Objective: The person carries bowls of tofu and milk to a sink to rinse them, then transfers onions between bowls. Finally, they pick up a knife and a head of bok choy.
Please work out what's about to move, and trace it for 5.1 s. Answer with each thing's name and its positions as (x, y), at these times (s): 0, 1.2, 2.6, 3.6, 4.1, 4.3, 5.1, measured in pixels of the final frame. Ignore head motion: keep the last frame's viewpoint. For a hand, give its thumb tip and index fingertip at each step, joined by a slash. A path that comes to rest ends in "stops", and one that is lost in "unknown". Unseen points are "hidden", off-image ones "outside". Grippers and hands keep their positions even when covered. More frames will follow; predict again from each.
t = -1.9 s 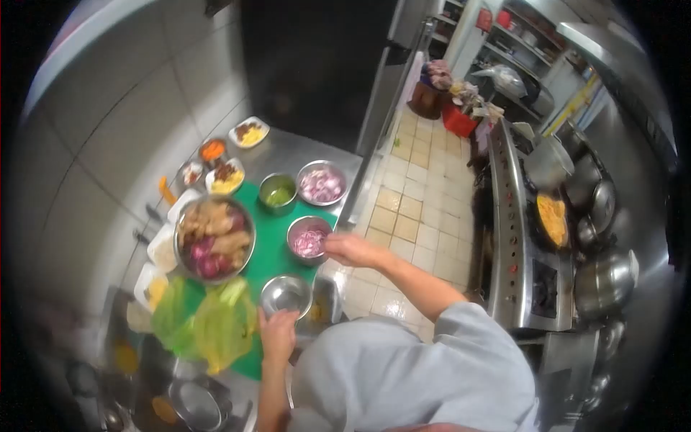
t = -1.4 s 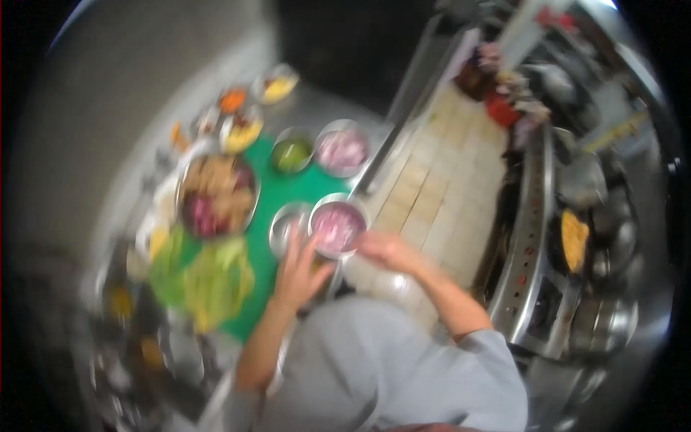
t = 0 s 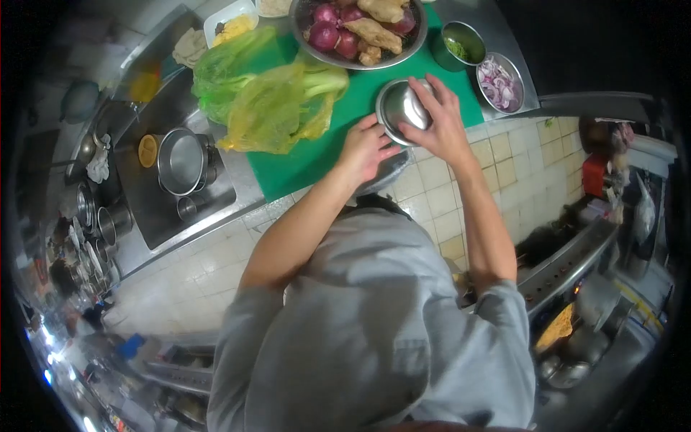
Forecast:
straight-sided steel onion container: (404, 110) (466, 150) (345, 133) stops
medium steel mixing bowl: (500, 83) (500, 83) (501, 85) (415, 136) (402, 142) (409, 144) (410, 134)
left hand: (389, 125)/(388, 114) (447, 159)/(458, 140) (342, 180)/(329, 148) (394, 150)/(400, 84) (406, 178)/(441, 140) (408, 166)/(438, 144) (404, 92)/(412, 75)
right hand: (407, 127)/(414, 83) (494, 148)/(467, 125) (503, 109)/(500, 106) (425, 173)/(420, 149) (416, 181)/(409, 156) (418, 181)/(412, 158) (419, 171)/(412, 155)

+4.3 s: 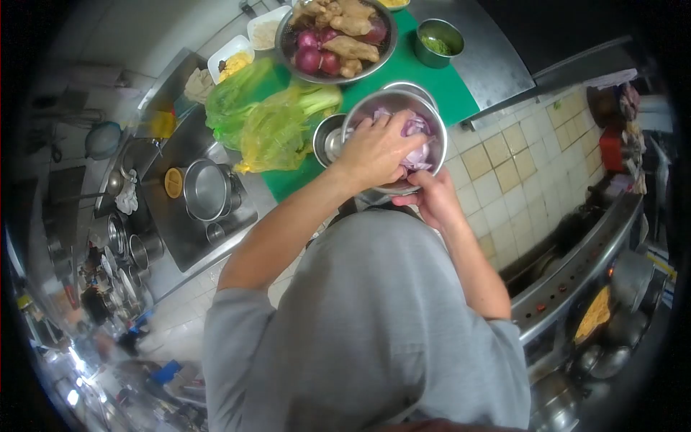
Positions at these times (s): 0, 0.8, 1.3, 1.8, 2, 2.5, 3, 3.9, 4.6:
medium steel mixing bowl: (395, 140) (396, 132) (414, 126) (416, 120) (414, 118) (411, 120) (363, 122) (363, 106) (359, 98)
left hand: (400, 162)/(423, 136) (379, 94)/(383, 77) (348, 134)/(348, 121) (356, 148)/(354, 130) (356, 140)/(357, 128) (347, 131)/(353, 120) (388, 147)/(385, 102) (358, 153)/(357, 143) (364, 143)/(374, 108)
right hand: (411, 174)/(405, 154) (411, 164)/(405, 152) (426, 160)/(422, 147) (428, 155)/(427, 138) (425, 153)/(425, 136) (423, 154)/(424, 138) (385, 153)/(385, 130) (393, 132)/(390, 90) (380, 133)/(380, 109)

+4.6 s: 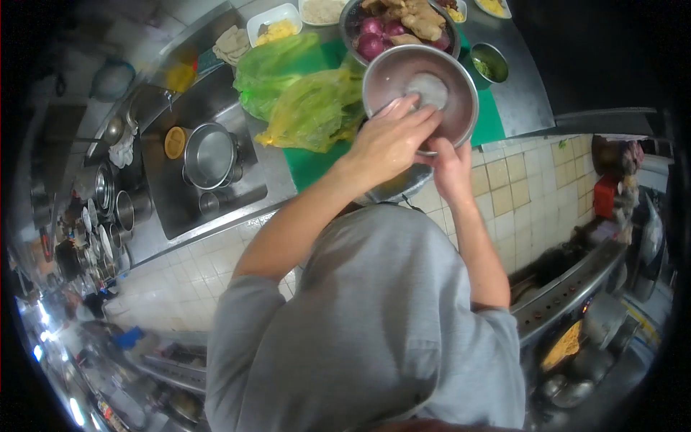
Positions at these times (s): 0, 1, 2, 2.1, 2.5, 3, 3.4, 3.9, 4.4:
medium steel mixing bowl: (420, 99) (425, 90) (425, 105) (440, 100) (406, 122) (249, 165) (183, 163) (156, 168) (112, 188)
small empty steel bowl: hidden hidden hidden hidden (101, 190) (101, 190) (101, 190) (101, 187) (74, 220)
left hand: (420, 144)/(440, 114) (379, 148)/(391, 130) (428, 141)/(419, 105) (422, 166)/(421, 139) (328, 190)/(321, 168) (219, 198)/(214, 179) (117, 202)/(117, 194) (105, 190)/(103, 189) (70, 228)/(70, 227)
right hand: (435, 139)/(435, 115) (438, 130)/(441, 103) (447, 133)/(455, 109) (460, 127)/(465, 113) (423, 143)/(426, 111) (281, 173)/(281, 148) (189, 167)/(187, 149) (159, 166)/(162, 158) (113, 180)/(120, 172)

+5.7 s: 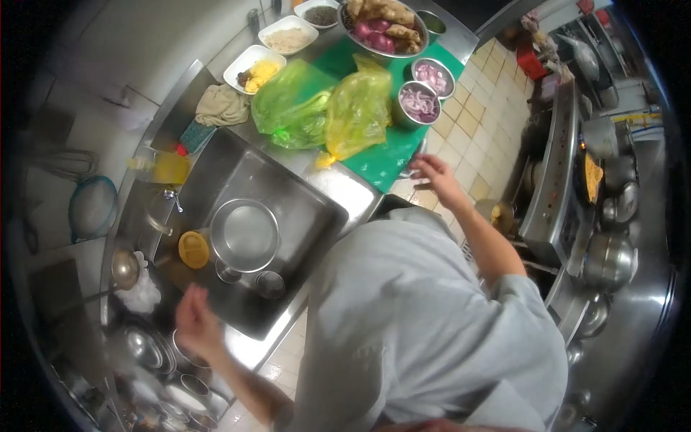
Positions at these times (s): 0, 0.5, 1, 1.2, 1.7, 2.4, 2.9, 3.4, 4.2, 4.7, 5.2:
small shallow steel bowl: (432, 78) (432, 78) (439, 93) (437, 123) (346, 265) (258, 351) (211, 369) (204, 387) (178, 400) outside hidden
straight-sided steel onion container: (417, 105) (417, 105) (417, 114) (419, 147) (332, 377) outside outside (99, 408) (95, 394) stops
left hand: (194, 296)/(188, 284) (420, 143)/(412, 119) (427, 141)/(421, 135) (433, 178)/(428, 172) (369, 394)/(360, 400) outside unknown
right hand: (420, 162)/(415, 157) (460, 90)/(455, 92) (455, 97)/(451, 88) (454, 124)/(446, 113) (370, 256)/(352, 247) (262, 340)/(244, 336) (210, 362)/(197, 357) (208, 386)/(199, 380) (183, 403)/(172, 395) (151, 431)/(142, 421) (178, 408)/(173, 397)

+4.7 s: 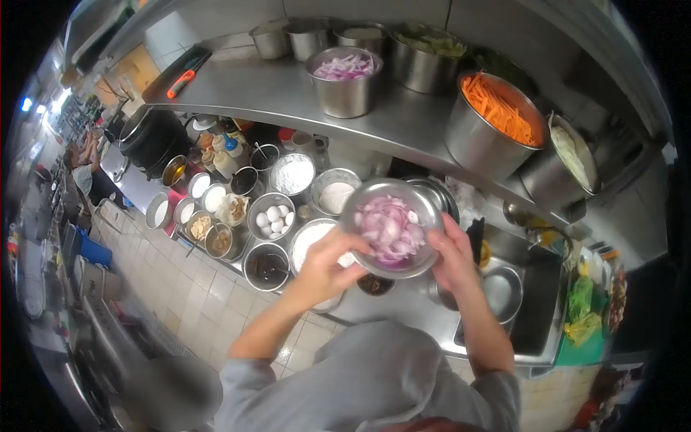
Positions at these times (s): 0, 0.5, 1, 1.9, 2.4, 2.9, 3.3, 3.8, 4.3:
small shallow steel bowl: (391, 228) (348, 55) (413, 76) stops
left hand: (368, 268)/(369, 246) (334, 71)/(325, 62) (423, 107)/(398, 58) (539, 334)/(554, 320) (563, 307)/(565, 294) (605, 318)/(599, 317) (613, 318)/(607, 314) (610, 315)/(608, 312) (613, 303)/(611, 298)
right hand: (434, 233)/(426, 211) (438, 279)/(431, 267) (480, 318)/(473, 310) (528, 381)/(522, 379) (546, 387)/(542, 383) (577, 373)/(574, 370) (599, 351)/(595, 349) (604, 334)/(601, 332) (607, 332)/(604, 329)

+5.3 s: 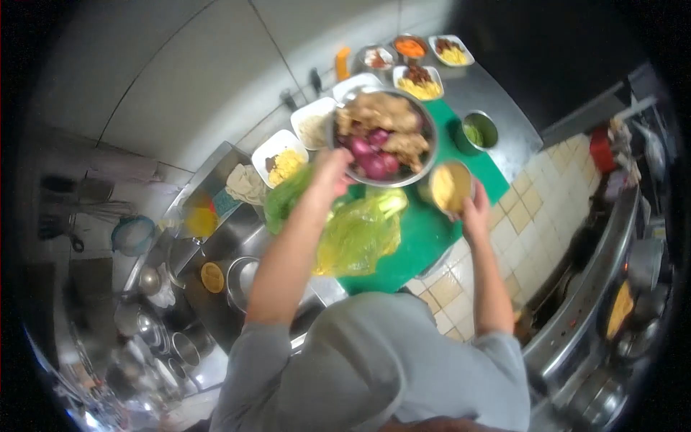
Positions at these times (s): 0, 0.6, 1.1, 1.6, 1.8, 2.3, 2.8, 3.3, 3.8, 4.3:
large steel bowl of ginger and whole onions: (382, 137) (412, 157) (408, 186) (408, 186) (408, 186) hidden hidden hidden hidden hidden
steel cup of yellow minced ginger: (448, 187) (457, 252) (310, 308) (257, 404) (243, 415) (202, 424) outside (104, 386) (92, 359) (92, 359)
left hand: (351, 154)/(355, 147) (376, 163)/(355, 143) (320, 376)/(264, 346) outside outside outside outside (110, 399)/(105, 405) (99, 377)/(92, 385) (76, 361)/(73, 357)
right hand: (465, 198)/(468, 177) (476, 266)/(482, 243) (318, 309)/(294, 290) (251, 421)/(239, 403) (233, 429)/(229, 411) (209, 403)/(206, 395) (182, 374)/(181, 371) (176, 381)/(175, 377) (179, 380)/(179, 376) (173, 369)/(174, 366)

